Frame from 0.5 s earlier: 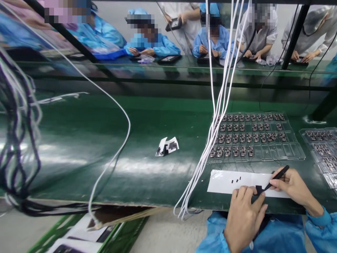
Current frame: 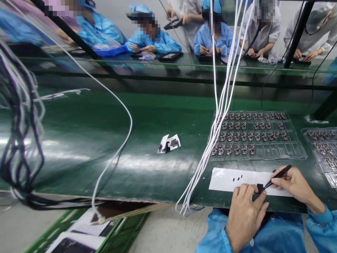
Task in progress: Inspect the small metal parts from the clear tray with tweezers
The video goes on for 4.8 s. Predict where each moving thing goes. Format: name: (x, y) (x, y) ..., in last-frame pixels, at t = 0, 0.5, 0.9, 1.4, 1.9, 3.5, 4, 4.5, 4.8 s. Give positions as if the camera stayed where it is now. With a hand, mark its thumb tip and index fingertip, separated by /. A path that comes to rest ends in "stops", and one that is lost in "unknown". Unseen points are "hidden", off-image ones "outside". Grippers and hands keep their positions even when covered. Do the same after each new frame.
black tweezers: (277, 177) (277, 177) (280, 176) (303, 187) (303, 187) (307, 184) (303, 176) (309, 177) (301, 177)
left hand: (266, 203)/(267, 193) (265, 202)/(268, 193) (265, 202)/(268, 193) (269, 153)/(271, 154) (271, 135)/(272, 134) unknown
right hand: (271, 179)/(273, 178) (270, 180)/(273, 179) (273, 178)/(275, 179) (301, 185)/(298, 185) (302, 187)/(297, 184) (305, 183)/(304, 181) (303, 176)/(300, 173) (306, 175)/(303, 176) (299, 176)/(296, 176)

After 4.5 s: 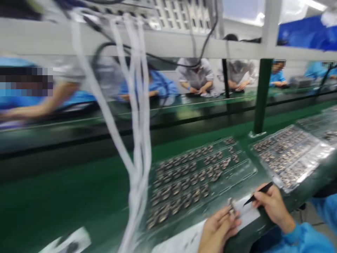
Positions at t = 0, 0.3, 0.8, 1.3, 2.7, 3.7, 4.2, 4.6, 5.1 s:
black tweezers: (259, 193) (254, 198) (253, 198) (253, 199) (252, 198) (224, 119) (219, 118) (213, 117) (243, 219)
small metal part: (232, 206) (232, 212) (234, 213) (235, 213) (237, 216) (218, 126) hidden hidden hidden
left hand: (237, 217)/(236, 209) (240, 218)/(238, 213) (241, 220)/(240, 214) (241, 224)/(241, 215) (242, 222)/(241, 225) unknown
right hand: (254, 195)/(255, 195) (249, 199)/(251, 199) (246, 202)/(248, 201) (246, 203)/(248, 203) (243, 203)/(242, 207) (219, 120)/(220, 124) unknown

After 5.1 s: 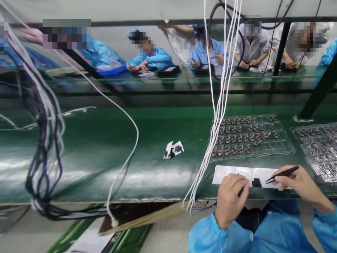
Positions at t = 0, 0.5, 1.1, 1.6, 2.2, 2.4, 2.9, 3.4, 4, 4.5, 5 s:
black tweezers: (282, 174) (270, 172) (273, 170) (292, 173) (292, 173) (292, 174) (288, 172) (291, 169) (297, 166) (289, 169) (287, 171)
small metal part: hidden hidden hidden hidden hidden (256, 130) (253, 135) (260, 148) (271, 169) (270, 172) (269, 171)
left hand: (248, 184)/(250, 183) (260, 196)/(262, 185) (258, 197)/(261, 187) (256, 143)/(257, 144) (254, 132)/(255, 131) (254, 132)/(255, 126) (252, 134)/(255, 135) unknown
right hand: (276, 180)/(275, 178) (265, 174)/(267, 173) (269, 170)/(270, 171) (289, 173)/(287, 174) (291, 172)/(288, 174) (291, 172)/(286, 174) (288, 171)/(285, 170) (290, 169)/(287, 168) (293, 166)/(291, 167) (284, 168)/(283, 170) (281, 169)/(280, 172)

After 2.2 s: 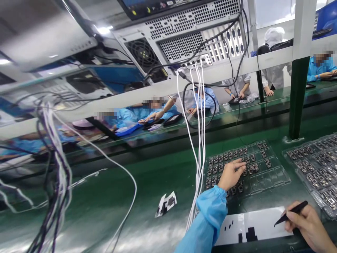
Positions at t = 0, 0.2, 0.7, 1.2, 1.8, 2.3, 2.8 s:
black tweezers: (291, 213) (291, 214) (288, 211) (289, 206) (293, 202) (287, 207) (285, 210)
small metal part: hidden (247, 163) (243, 171) (251, 186) (264, 212) stops
right hand: (288, 213)/(287, 214) (287, 212)/(286, 214) (285, 210)/(286, 208) (286, 208)/(287, 204) (289, 203)/(289, 204) (281, 207)/(282, 209) (278, 210)/(279, 213)

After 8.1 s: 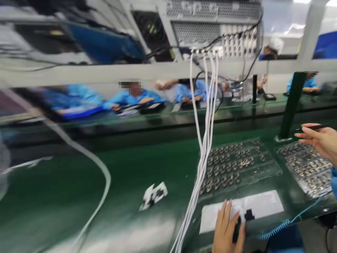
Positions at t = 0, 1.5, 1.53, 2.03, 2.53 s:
black tweezers: (311, 129) (260, 197) stops
left hand: (238, 229)/(240, 218) (252, 229)/(255, 220) stops
right hand: (302, 130)/(302, 129) (253, 200)/(257, 199) stops

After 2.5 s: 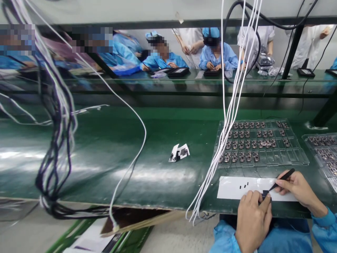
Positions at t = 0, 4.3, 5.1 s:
black tweezers: (282, 181) (294, 180) (288, 177)
left hand: (268, 204)/(271, 197) (276, 187)/(273, 183) (276, 187)/(273, 181)
right hand: (274, 180)/(277, 181) (294, 179)/(292, 177) (282, 176)/(281, 176)

